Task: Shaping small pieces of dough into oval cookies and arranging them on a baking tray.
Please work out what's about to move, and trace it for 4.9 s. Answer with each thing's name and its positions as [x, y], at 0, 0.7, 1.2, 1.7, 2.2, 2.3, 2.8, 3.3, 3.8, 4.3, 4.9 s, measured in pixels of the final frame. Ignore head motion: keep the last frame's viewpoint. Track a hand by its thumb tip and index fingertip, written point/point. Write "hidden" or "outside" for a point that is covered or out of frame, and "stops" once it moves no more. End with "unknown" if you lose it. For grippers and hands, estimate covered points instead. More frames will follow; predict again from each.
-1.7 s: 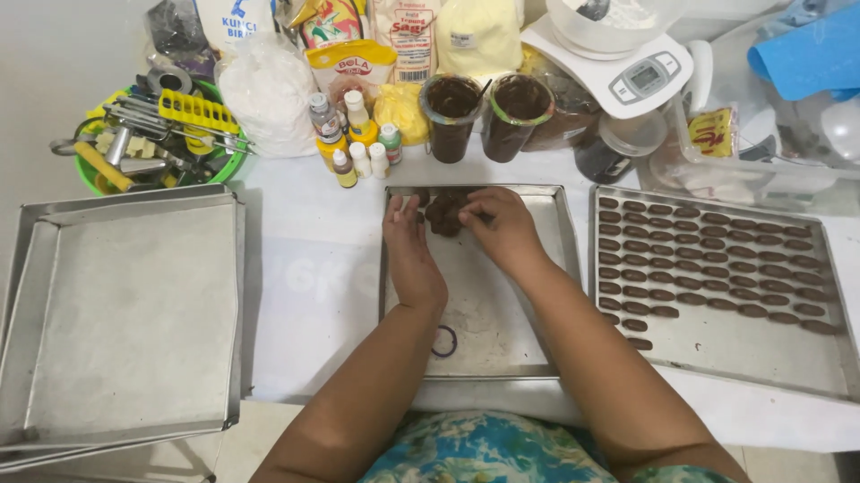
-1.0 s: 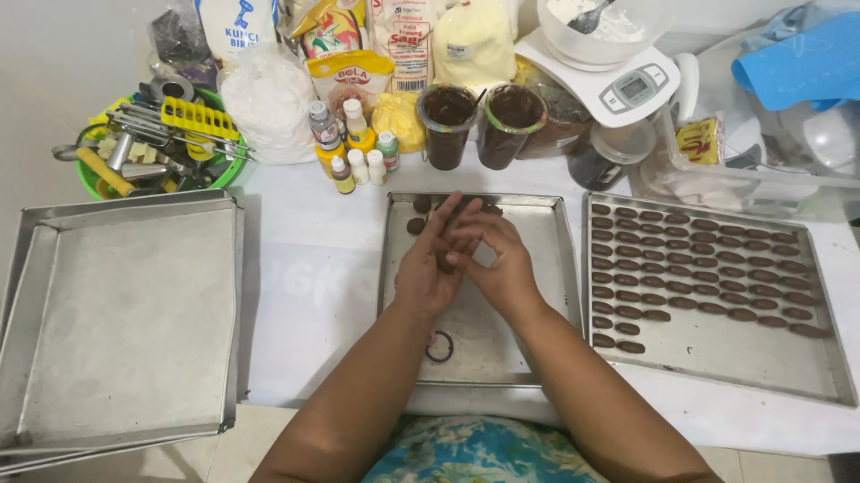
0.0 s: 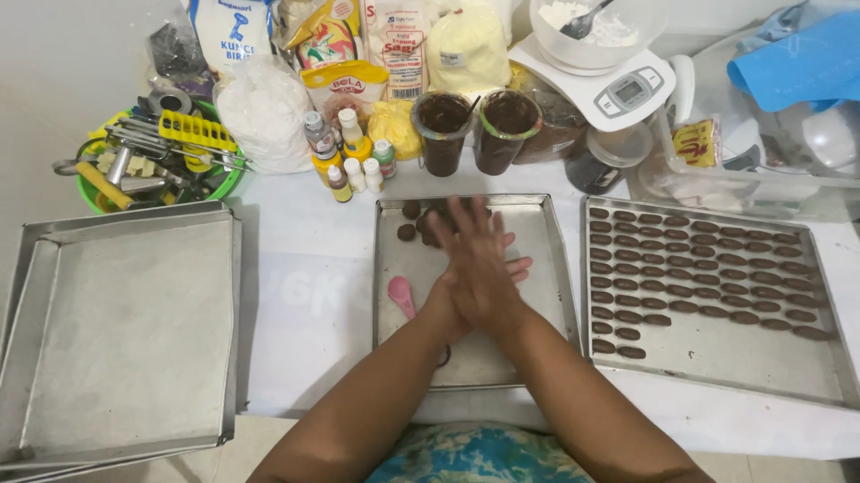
left hand: [446, 220]/[499, 210] [415, 224]/[472, 207] [410, 225]/[463, 202] [419, 216]/[474, 203] [415, 230]/[458, 202] [432, 250]/[449, 205] [421, 223]/[471, 207] [437, 237]/[472, 225] [450, 247]/[460, 213] [456, 235]/[483, 222] [441, 221]/[496, 218]
right hand: [435, 278]/[428, 222] [421, 309]/[403, 247] [422, 301]/[408, 241] [423, 304]/[407, 242] [419, 308]/[404, 245] [422, 310]/[406, 247] [429, 300]/[413, 240] [431, 299]/[415, 239] [426, 303]/[410, 241] [420, 308]/[402, 248] [438, 281]/[430, 224]

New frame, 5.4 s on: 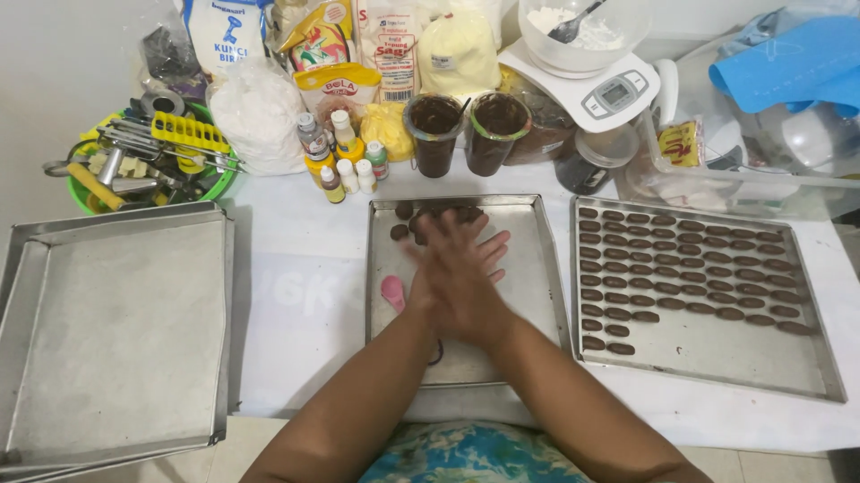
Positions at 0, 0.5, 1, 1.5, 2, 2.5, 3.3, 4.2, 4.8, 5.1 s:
small brown dough piece: hidden hidden [447, 287] [439, 279] [479, 270] [667, 320] [643, 331] stops
small brown dough piece: hidden hidden hidden hidden hidden hidden hidden [438, 232] [441, 265] [432, 269]
left hand: [432, 228]/[486, 218] [436, 226]/[482, 216] [399, 226]/[462, 207] [387, 225]/[448, 198] [383, 228]/[437, 204] [391, 225]/[440, 206] [389, 225]/[434, 205] [371, 238]/[368, 218] [390, 230]/[407, 203] [400, 224]/[441, 202]
right hand: [423, 287]/[410, 240] [417, 294]/[405, 237] [467, 251]/[446, 212] [448, 279]/[446, 256] [480, 284]/[477, 262] [667, 333]/[668, 317] [656, 338]/[656, 319] [448, 239]/[435, 217] [445, 272]/[442, 252] [431, 273]/[431, 259]

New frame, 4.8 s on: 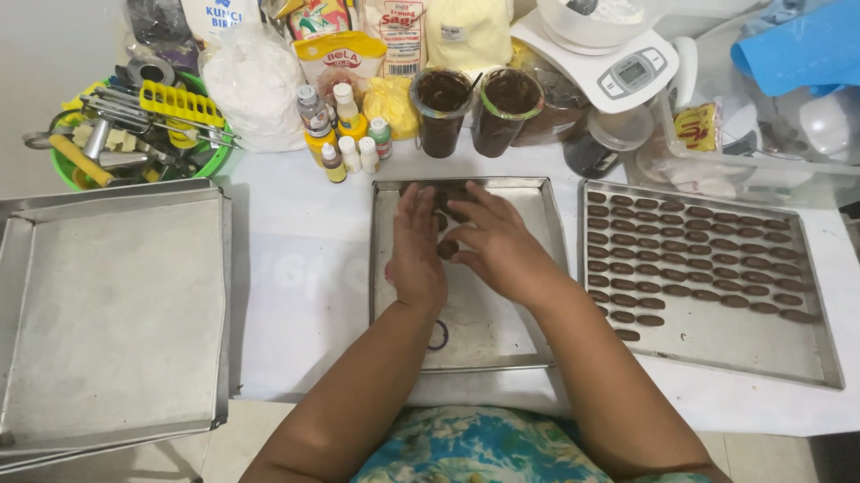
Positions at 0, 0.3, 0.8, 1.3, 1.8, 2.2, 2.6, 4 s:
left hand: [397, 212]/[414, 184] [407, 205]/[449, 183] [430, 203]/[471, 190] [424, 206]/[475, 183] [434, 210]/[489, 199] [425, 198]/[477, 182] [411, 200]/[464, 179] [411, 202]/[457, 188]
right hand: [452, 256]/[449, 235] [438, 256]/[438, 242] [454, 226]/[439, 190] [415, 296]/[394, 233] [416, 281]/[400, 220] [411, 295]/[393, 231] [422, 271]/[412, 211] [425, 274]/[416, 213]

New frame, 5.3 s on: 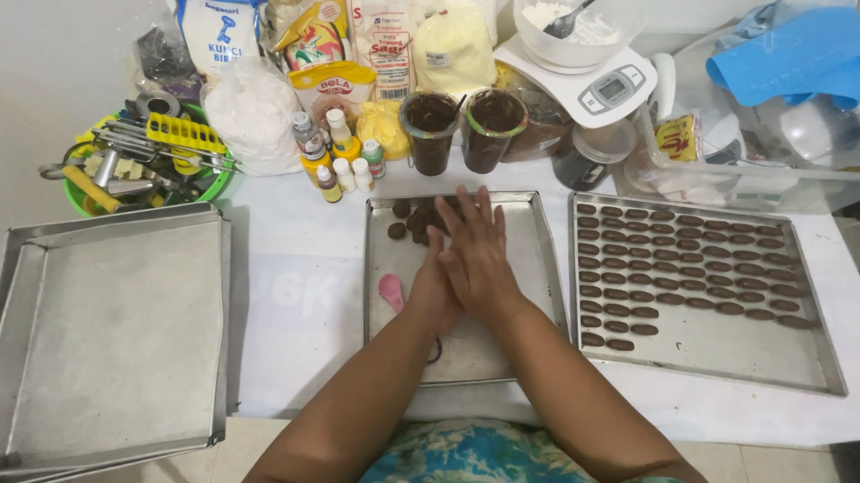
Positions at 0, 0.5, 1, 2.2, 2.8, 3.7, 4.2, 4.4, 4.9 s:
left hand: [428, 220]/[481, 208] [418, 215]/[476, 205] [417, 219]/[472, 209] [394, 225]/[448, 207] [408, 232]/[453, 212] [396, 223]/[450, 207] [396, 226]/[452, 208] [407, 226]/[460, 210] [407, 227]/[457, 207]
right hand: [440, 256]/[436, 204] [432, 266]/[426, 212] [434, 263]/[427, 210] [419, 282]/[406, 231] [426, 272]/[413, 224] [426, 268]/[419, 221] [427, 267]/[420, 222] [420, 274]/[409, 227] [420, 278]/[405, 230]

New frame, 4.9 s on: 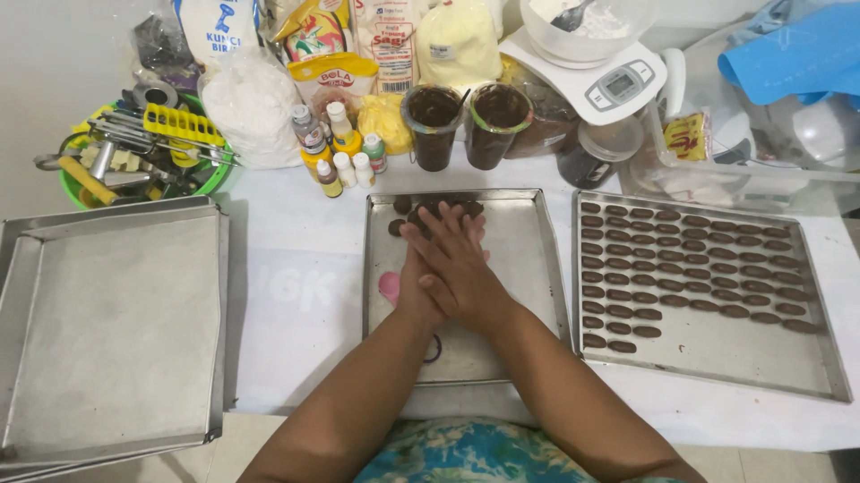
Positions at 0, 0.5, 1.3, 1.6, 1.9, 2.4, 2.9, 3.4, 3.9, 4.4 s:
left hand: [407, 225]/[458, 205] [403, 227]/[458, 205] [401, 221]/[456, 204] [405, 222]/[461, 204] [409, 223]/[464, 205] [412, 236]/[454, 209] [428, 249]/[442, 217] [414, 225]/[468, 211] [413, 223]/[468, 209] [419, 250]/[430, 217]

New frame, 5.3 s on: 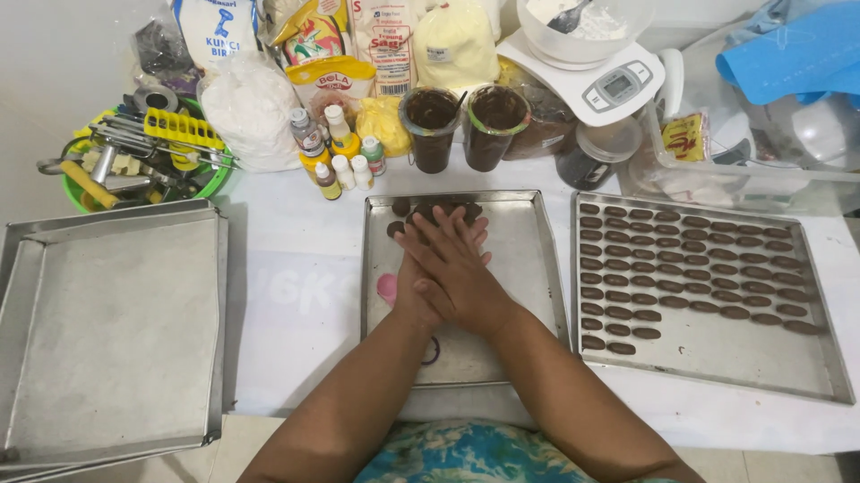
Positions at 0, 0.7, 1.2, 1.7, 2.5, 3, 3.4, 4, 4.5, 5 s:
left hand: [409, 230]/[461, 211] [404, 224]/[457, 205] [395, 223]/[452, 204] [403, 221]/[454, 206] [402, 220]/[455, 204] [405, 223]/[458, 205] [407, 225]/[458, 210] [397, 224]/[451, 203] [401, 222]/[459, 205] [420, 254]/[433, 220]
right hand: [416, 275]/[404, 231] [418, 272]/[406, 227] [415, 277]/[404, 232] [416, 280]/[402, 233] [420, 270]/[408, 227] [419, 274]/[405, 232] [417, 274]/[404, 231] [415, 277]/[403, 231] [422, 281]/[402, 233] [428, 262]/[421, 214]

